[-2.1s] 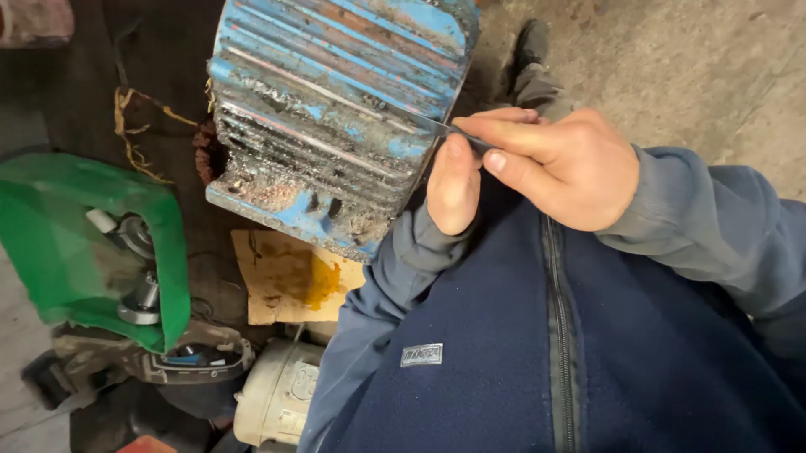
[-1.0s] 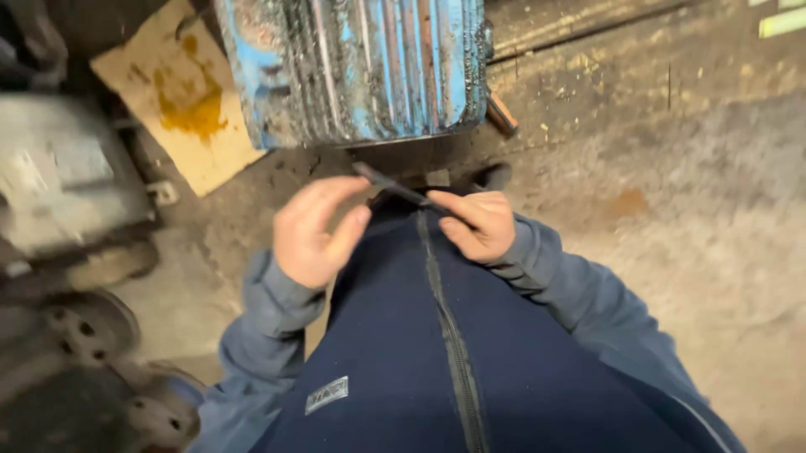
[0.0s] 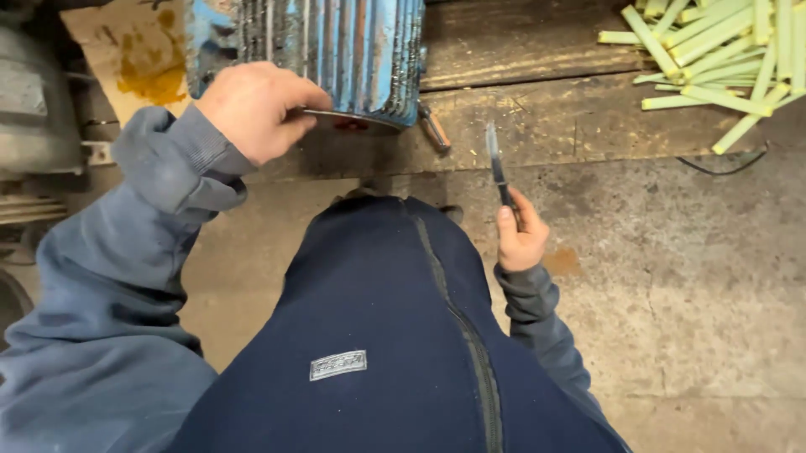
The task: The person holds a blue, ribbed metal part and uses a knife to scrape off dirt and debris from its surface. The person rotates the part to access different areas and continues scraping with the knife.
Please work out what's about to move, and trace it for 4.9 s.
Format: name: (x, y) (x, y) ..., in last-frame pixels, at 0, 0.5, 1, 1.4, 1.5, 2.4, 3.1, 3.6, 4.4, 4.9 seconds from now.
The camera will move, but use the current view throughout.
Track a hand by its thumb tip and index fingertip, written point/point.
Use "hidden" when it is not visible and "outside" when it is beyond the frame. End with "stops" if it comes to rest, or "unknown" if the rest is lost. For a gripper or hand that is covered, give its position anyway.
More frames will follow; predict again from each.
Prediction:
blue ribbed metal motor housing: (315, 48) (323, 60) (304, 56) (294, 54) (291, 51) (297, 29) (296, 38) stops
black-handled knife: (500, 180) (485, 172) (524, 166) (503, 146) (497, 136) (482, 108) (454, 73) (454, 73) hidden hidden
wooden-handled screwdriver: (429, 122) (429, 122) (429, 122) (429, 122) (429, 122) (429, 122) (431, 143) (382, 220) (298, 186) (297, 177)
left hand: (310, 121)/(324, 104) (317, 121)/(308, 87) (299, 123)/(296, 122) (309, 143)/(300, 134) (309, 165)/(302, 154) (307, 115)/(298, 112) (361, 192)/(368, 185) (307, 198)/(322, 189) (290, 192)/(295, 171) (296, 176)/(301, 159)
right hand: (504, 210)/(509, 191) (490, 194)/(496, 177) (522, 185)/(533, 168) (508, 169)/(520, 152) (500, 158)/(513, 141) (493, 128)/(506, 114) (422, 135)/(437, 120) (370, 250)/(401, 243) (283, 223)/(298, 196) (279, 222)/(288, 183)

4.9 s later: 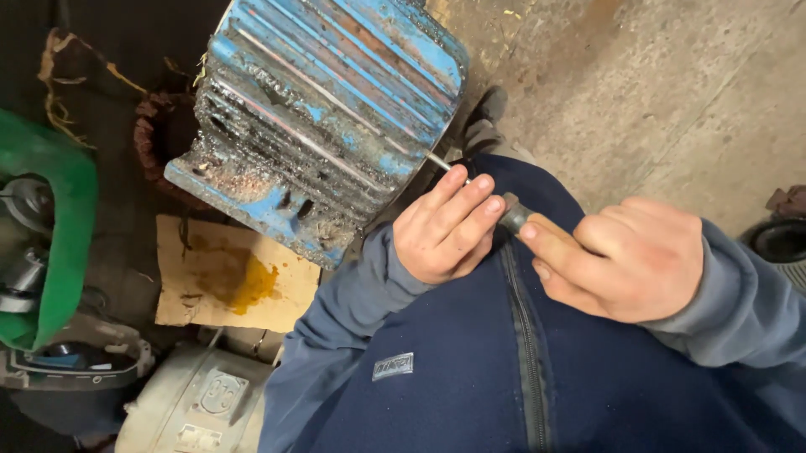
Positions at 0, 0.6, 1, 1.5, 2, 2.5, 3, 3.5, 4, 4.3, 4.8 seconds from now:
wooden-handled screwdriver: (510, 211) (493, 208) (493, 201) (489, 192) (521, 198) (459, 167) (476, 217) (409, 163) (423, 160) (418, 153) (450, 178)
left hand: (484, 212)/(497, 196) (482, 211)/(479, 188) (483, 226)/(500, 212) (477, 228)/(483, 210) (507, 216)/(506, 166) (450, 173)/(434, 128) (460, 218)/(465, 177) (424, 194)/(424, 145) (428, 171)/(410, 123) (424, 164)/(391, 110) (460, 184)/(432, 136)
right hand: (548, 259)/(526, 225) (523, 243)/(506, 215) (528, 251)/(510, 213) (521, 240)/(503, 209) (517, 229)/(507, 202) (464, 204)/(453, 177) (469, 235)/(461, 209) (449, 215)/(442, 189) (448, 200)/(423, 167) (443, 198)/(421, 166) (467, 197)/(450, 167)

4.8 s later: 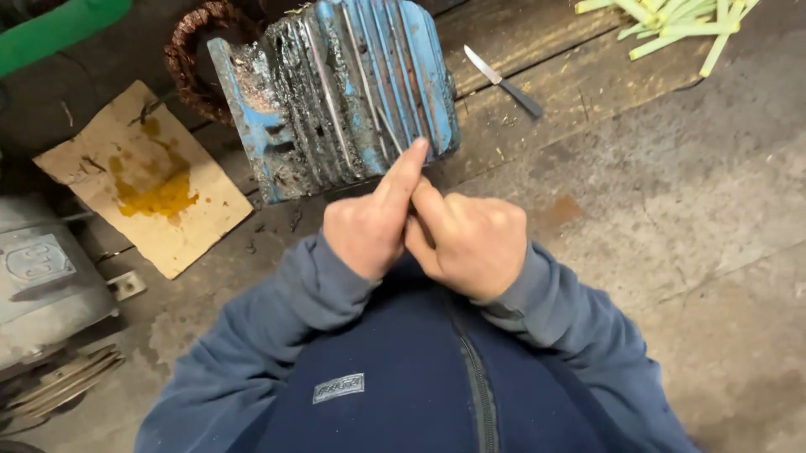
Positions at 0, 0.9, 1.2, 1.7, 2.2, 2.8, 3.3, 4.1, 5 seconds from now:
wooden-handled screwdriver: (409, 174) hidden hidden (401, 157) (407, 209) (404, 195) (420, 251) (424, 246) (415, 247)
left hand: (408, 198)/(416, 140) (382, 116)/(381, 42) (388, 145)/(388, 76) (412, 188)/(412, 127) (415, 233)/(419, 197) (408, 224)/(421, 177) (427, 257)/(450, 215) (445, 259)/(449, 207) (428, 261)/(442, 212)
right hand: (408, 206)/(411, 177) (385, 141)/(397, 125) (385, 158)/(394, 134) (404, 202)/(412, 179) (406, 258)/(412, 219) (405, 238)/(413, 221) (420, 274)/(428, 247) (426, 283)/(433, 259) (415, 287)/(423, 257)

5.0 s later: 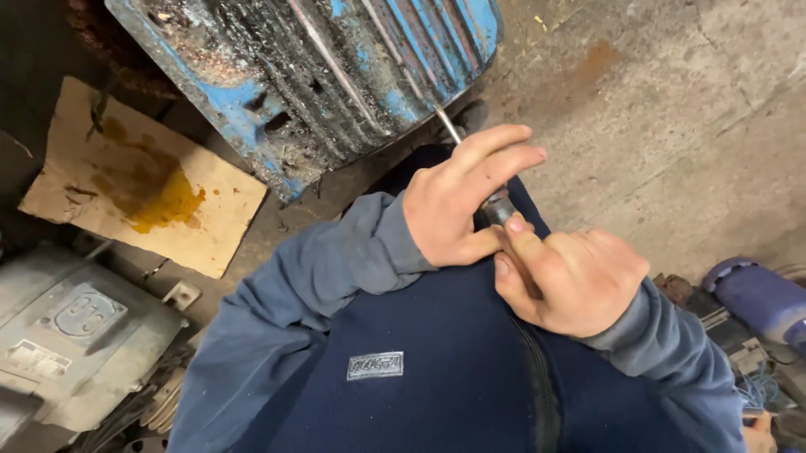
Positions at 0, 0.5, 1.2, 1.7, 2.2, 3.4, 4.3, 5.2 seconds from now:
wooden-handled screwdriver: (496, 206) (487, 195) (465, 207) (448, 191) (462, 199) (395, 38) (604, 183) outside
left hand: (515, 219)/(529, 156) (484, 197)/(520, 152) (475, 221)/(504, 174) (443, 186)/(487, 149) (454, 195)/(502, 154) (394, 255)/(411, 245) (427, 230)/(440, 213) (558, 174)/(541, 154)
right hand: (504, 251)/(513, 220) (484, 231)/(505, 208) (468, 247)/(484, 201) (443, 215)/(458, 184) (449, 230)/(472, 204) (409, 96)/(412, 18) (606, 204)/(612, 164) outside

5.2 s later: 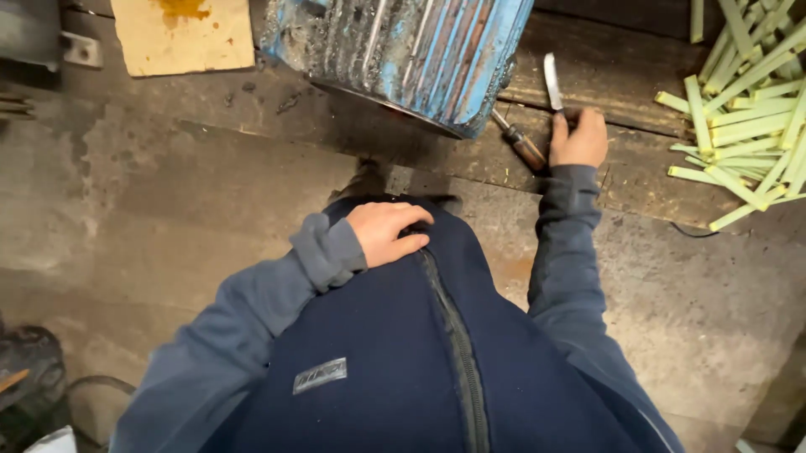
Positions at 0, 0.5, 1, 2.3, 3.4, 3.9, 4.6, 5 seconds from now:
black-handled knife: (557, 103) (448, 203) (378, 170) (384, 135) (393, 118) (389, 101) (398, 90) (396, 88)
left hand: (423, 239)/(427, 221) (415, 198)/(437, 187) (373, 165)/(392, 198) (382, 118)/(407, 178) (390, 100)/(411, 171) (388, 104)/(406, 169) (399, 97)/(411, 168) (395, 93)/(402, 161)
right hand: (558, 115)/(570, 119) (449, 218)/(458, 214) (370, 187)/(371, 188) (372, 142)/(377, 155) (380, 139)/(380, 155) (372, 125)/(370, 146) (380, 119)/(379, 135) (381, 118)/(371, 140)

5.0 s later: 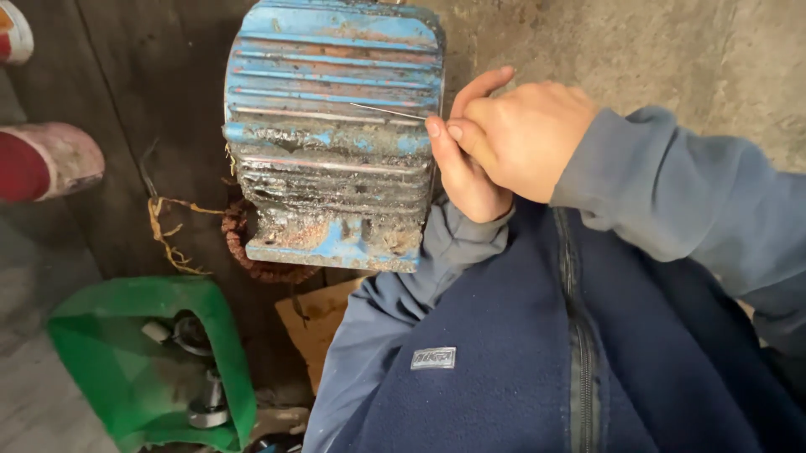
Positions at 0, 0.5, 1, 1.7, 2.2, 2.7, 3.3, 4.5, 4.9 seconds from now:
black-handled knife: (422, 118) (442, 118) (459, 123) (560, 134) (567, 74) (570, 102) (505, 104) (425, 105) (463, 111)
left hand: (426, 119)/(500, 89) (449, 113)/(522, 93) (457, 121)/(529, 93) (533, 130)/(534, 136) (563, 104)/(529, 91) (554, 147)/(555, 154) (286, 272)/(272, 267) (247, 242)/(230, 205) (245, 236)/(232, 200)
right hand: (462, 127)/(486, 134) (483, 133)/(498, 134) (494, 132)/(503, 143) (589, 146)/(574, 149) (614, 42)/(578, 58) (627, 56)/(568, 80) (568, 108)/(527, 86) (533, 99)/(438, 95) (529, 125)/(478, 94)

